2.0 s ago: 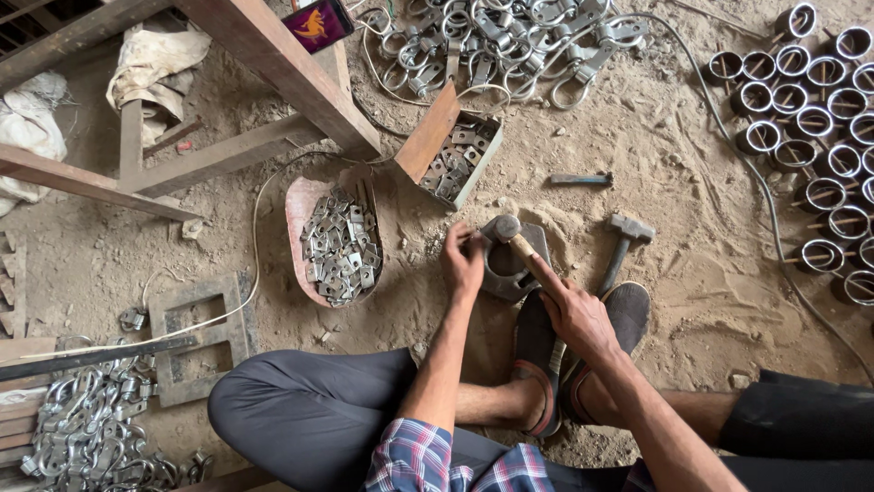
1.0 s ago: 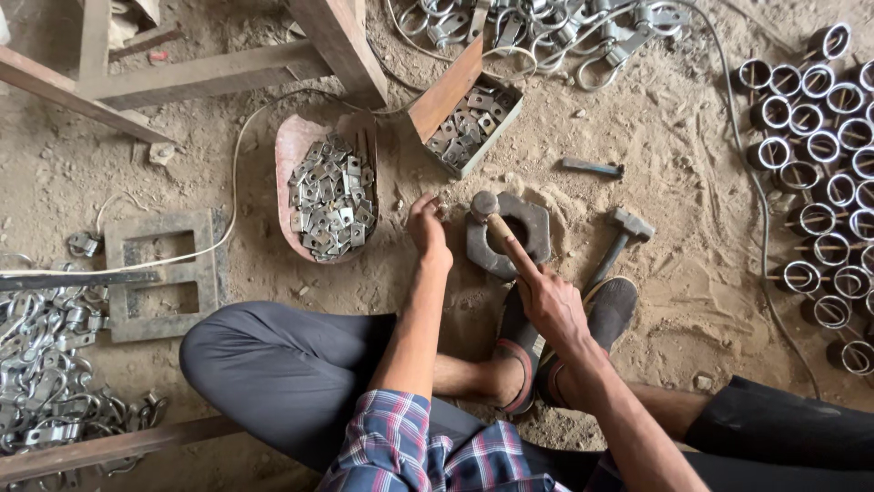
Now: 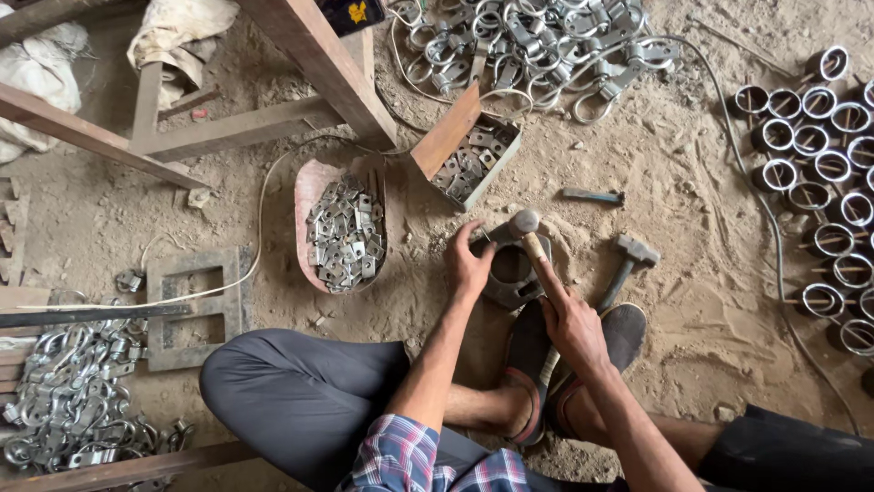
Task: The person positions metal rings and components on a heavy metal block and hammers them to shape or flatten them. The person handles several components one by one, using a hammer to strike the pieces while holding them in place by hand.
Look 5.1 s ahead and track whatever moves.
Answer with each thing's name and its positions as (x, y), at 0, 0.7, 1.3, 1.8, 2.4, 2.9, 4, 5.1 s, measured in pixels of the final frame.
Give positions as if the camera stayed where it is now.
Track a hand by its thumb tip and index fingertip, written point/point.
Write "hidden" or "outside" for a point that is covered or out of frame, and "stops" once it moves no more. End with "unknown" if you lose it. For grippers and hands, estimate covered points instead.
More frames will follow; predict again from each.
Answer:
wooden-handled ball-peen hammer: (537, 251) (528, 248) (492, 260) (485, 243) (482, 244) (492, 253) (489, 251) (501, 254)
left hand: (495, 243)/(482, 221) (461, 237)/(453, 216) (429, 245)/(427, 225) (445, 218)/(448, 204) (447, 230)/(450, 212) (469, 253)/(459, 232) (476, 270)/(465, 232) (494, 302)/(455, 225)
right hand: (543, 302)/(547, 256) (537, 297)/(541, 254) (507, 305)/(502, 265) (506, 290)/(499, 247) (499, 288)/(495, 248) (509, 299)/(501, 259) (503, 297)/(496, 255) (517, 301)/(511, 260)

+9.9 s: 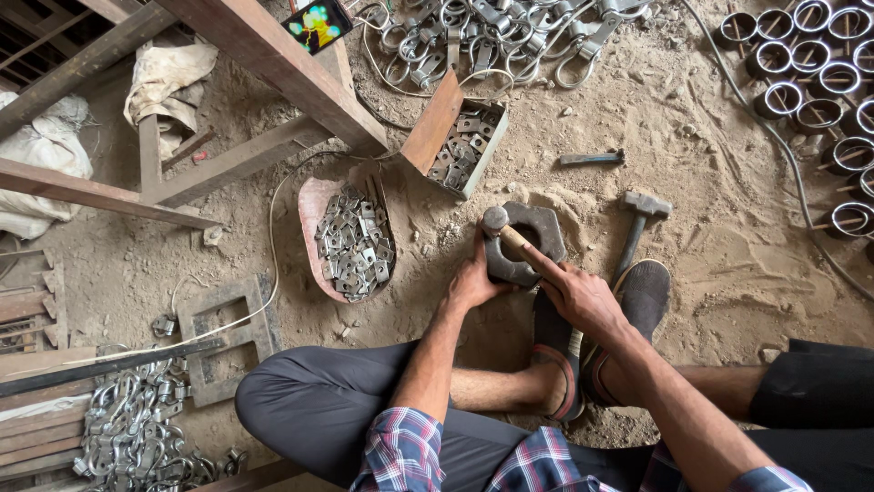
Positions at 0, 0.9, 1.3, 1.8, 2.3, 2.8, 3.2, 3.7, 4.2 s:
right hand: (541, 286)/(528, 244) (542, 285)/(529, 243) (541, 285)/(528, 243) (541, 284)/(528, 242) (543, 284)/(529, 243) (543, 284)/(530, 244) (544, 284)/(531, 242) (542, 282)/(529, 242) (535, 268)/(529, 228)

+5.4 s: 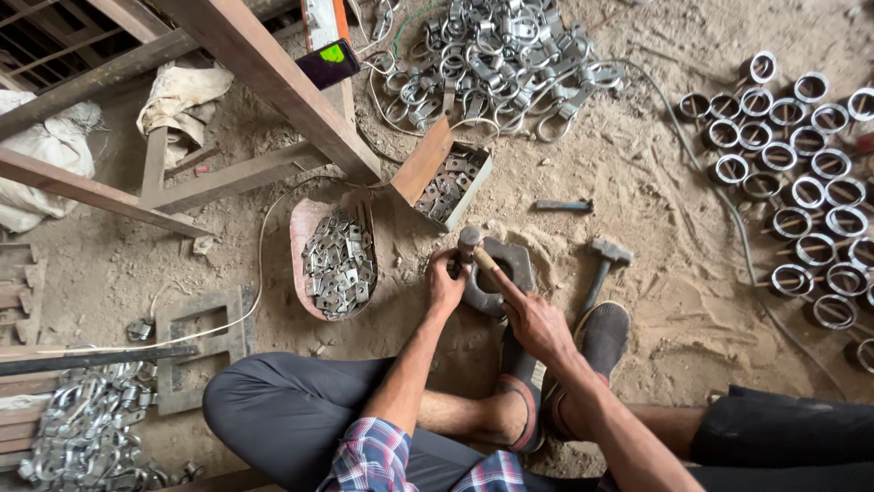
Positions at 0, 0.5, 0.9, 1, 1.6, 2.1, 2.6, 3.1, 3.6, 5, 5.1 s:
wooden-handled ball-peen hammer: (488, 265) (501, 257) (502, 256) (503, 257) (504, 256) (505, 255) (490, 274) (488, 272) (505, 259) stops
left hand: (468, 268)/(455, 251) (477, 271)/(460, 251) (476, 271)/(460, 252) (476, 272)/(461, 252) (477, 276)/(452, 255) (488, 304)/(462, 318) (489, 305)/(468, 316) (482, 282)/(458, 255) (481, 273)/(469, 251) (447, 261)/(445, 252) (433, 259)/(433, 248)
right hand: (505, 304)/(499, 267) (516, 297)/(512, 258) (516, 299)/(513, 259) (516, 299)/(513, 259) (517, 301)/(515, 259) (520, 300)/(517, 257) (510, 314)/(499, 277) (509, 314)/(500, 275) (518, 301)/(515, 260) stops

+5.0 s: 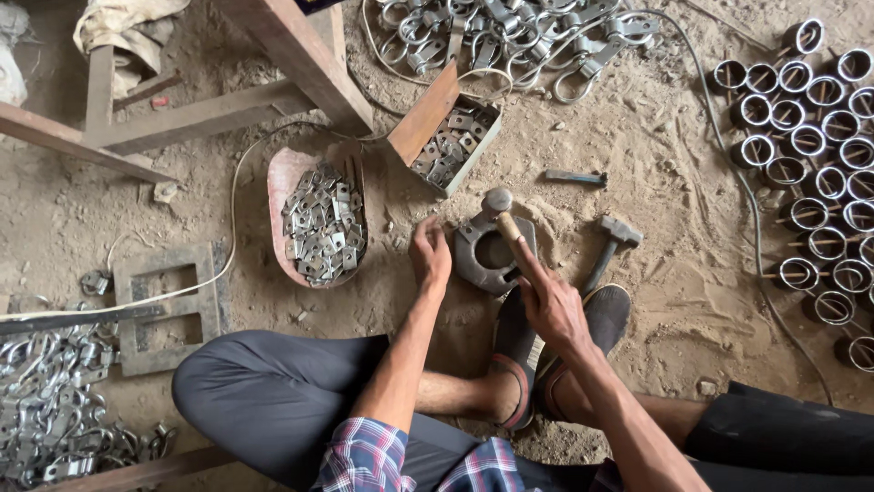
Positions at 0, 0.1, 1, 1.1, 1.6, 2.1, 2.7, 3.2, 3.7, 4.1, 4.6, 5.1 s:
wooden-handled ball-peen hammer: (512, 231) (510, 230) (486, 246) (487, 245) (511, 236) (512, 235) (513, 233) (512, 233) (514, 231) (505, 231) (490, 244) (504, 242)
left hand: (439, 227)/(436, 216) (423, 224)/(424, 212) (455, 235)/(453, 214) (458, 232)/(455, 214) (476, 239)/(466, 214) (473, 241)/(467, 221) (475, 239)/(458, 211) (476, 238)/(457, 210) (469, 258)/(444, 242) (472, 264)/(456, 258) (471, 256)/(446, 225) (476, 240)/(460, 218)
right hand: (521, 280)/(523, 234) (521, 281)/(522, 235) (505, 292)/(498, 251) (506, 291)/(501, 250) (523, 283)/(523, 240) (523, 283)/(522, 238) (522, 282)/(523, 237) (522, 282)/(524, 237) (525, 283)/(524, 237) (513, 278)/(513, 236) (508, 290)/(500, 249) (520, 291)/(518, 246)

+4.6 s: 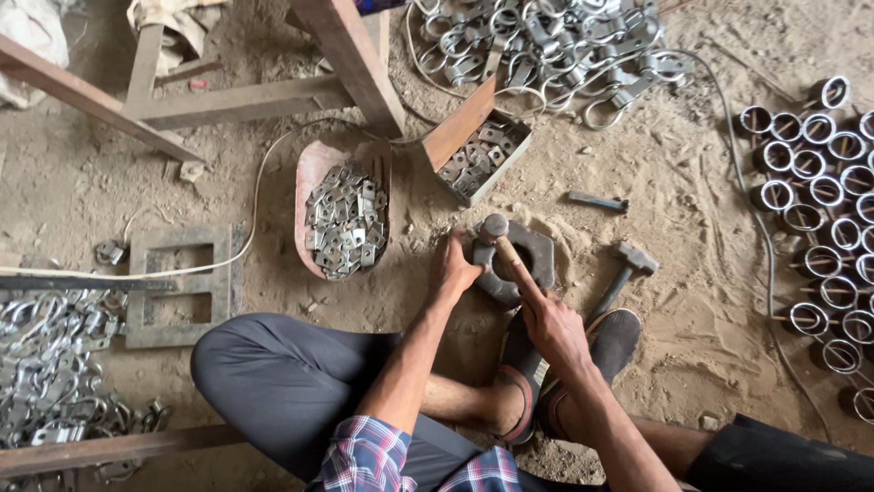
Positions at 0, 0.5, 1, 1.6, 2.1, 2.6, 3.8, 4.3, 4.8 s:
wooden-handled ball-peen hammer: (511, 256) (524, 255) (537, 251) (532, 250) (522, 246) (502, 254) (501, 253) (507, 259) (508, 267)
small metal bracket plate: (479, 239) (484, 236) (481, 228) (485, 237) (485, 237) (470, 231) (472, 236) (469, 241) (451, 196)
left hand: (485, 266)/(464, 234) (493, 251)/(479, 228) (479, 234)/(479, 213) (468, 233)/(471, 217) (442, 236)/(449, 212) (474, 229)/(480, 220) (463, 232)/(475, 238) (470, 233)/(467, 231) (442, 190)/(446, 188)
right hand: (524, 302)/(520, 260) (535, 304)/(538, 259) (544, 300)/(549, 254) (541, 299)/(546, 255) (532, 296)/(533, 256) (516, 303)/(514, 259) (514, 300)/(511, 259) (520, 308)/(517, 264) (523, 314)/(521, 271)

